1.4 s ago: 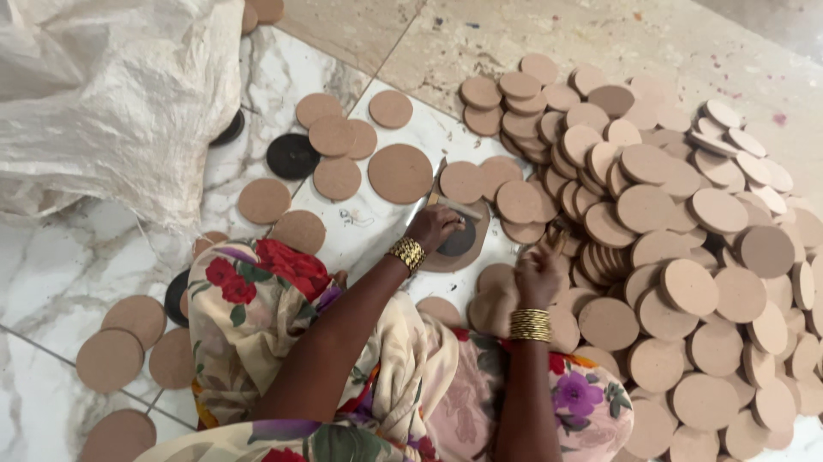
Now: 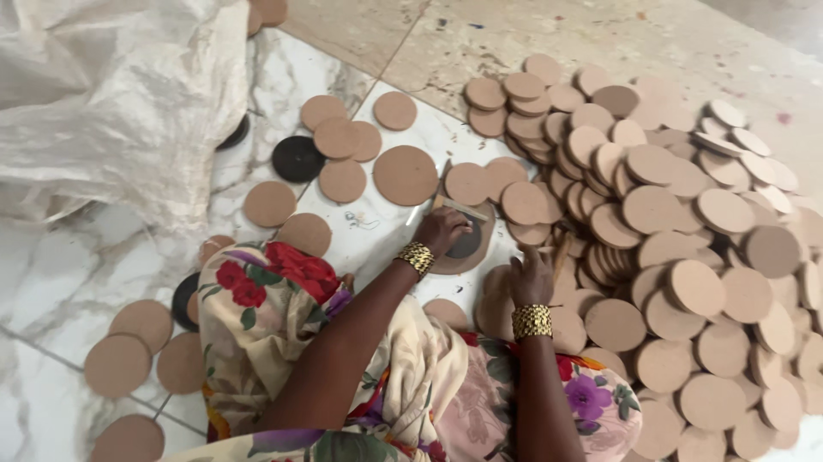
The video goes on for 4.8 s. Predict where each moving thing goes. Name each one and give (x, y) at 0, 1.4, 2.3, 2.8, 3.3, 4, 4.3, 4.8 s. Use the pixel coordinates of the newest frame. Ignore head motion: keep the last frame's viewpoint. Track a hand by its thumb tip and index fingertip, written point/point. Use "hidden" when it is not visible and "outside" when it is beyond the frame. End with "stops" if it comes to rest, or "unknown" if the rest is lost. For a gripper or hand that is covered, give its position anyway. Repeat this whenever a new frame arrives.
small wooden-handled hammer: (556, 249) (518, 261) (489, 238) (528, 226) (490, 240) (537, 241) (529, 247) (529, 247)
left hand: (474, 228)/(468, 224) (480, 220)/(473, 214) (481, 219)/(474, 215) (482, 222)/(476, 214) (480, 222)/(473, 217) (459, 224)/(453, 200) (440, 220)/(434, 216) (450, 221)/(457, 218)
right hand: (515, 256)/(523, 242) (517, 280)/(521, 269) (500, 263)/(505, 243) (517, 258)/(534, 229) (498, 261)/(508, 230) (527, 260)/(544, 244) (451, 248)/(480, 218) (449, 255)/(462, 233)

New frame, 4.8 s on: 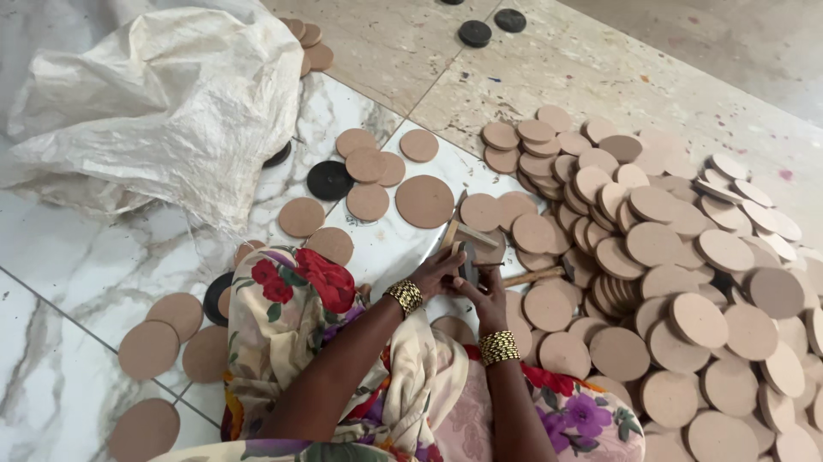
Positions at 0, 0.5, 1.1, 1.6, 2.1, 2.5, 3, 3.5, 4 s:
black disc with center pin: (469, 264) (482, 279) (477, 278) (477, 278) (472, 282) (471, 284) (471, 282) (502, 276) (501, 275)
tan wooden disc: (459, 262) (445, 266) (511, 282) (721, 282) stops
tan wooden disc: (368, 201) (368, 201) (368, 201) (368, 201) (368, 201) (368, 202) (383, 220) (453, 247) (463, 267)
left hand: (464, 250)/(470, 250) (430, 227)/(464, 244) (459, 244)/(456, 256) (459, 255)/(458, 263) (430, 233)/(419, 224) (390, 206)/(356, 178) (404, 232)/(371, 193) (469, 268)/(448, 212) (460, 252)/(451, 228)
right hand: (461, 283)/(474, 264) (486, 279)/(504, 262) (529, 283)/(531, 286) (487, 288)/(512, 268) (457, 305)/(473, 276) (458, 309)/(473, 279) (457, 305)/(473, 277) (485, 282)/(505, 274) (483, 284)/(507, 274)

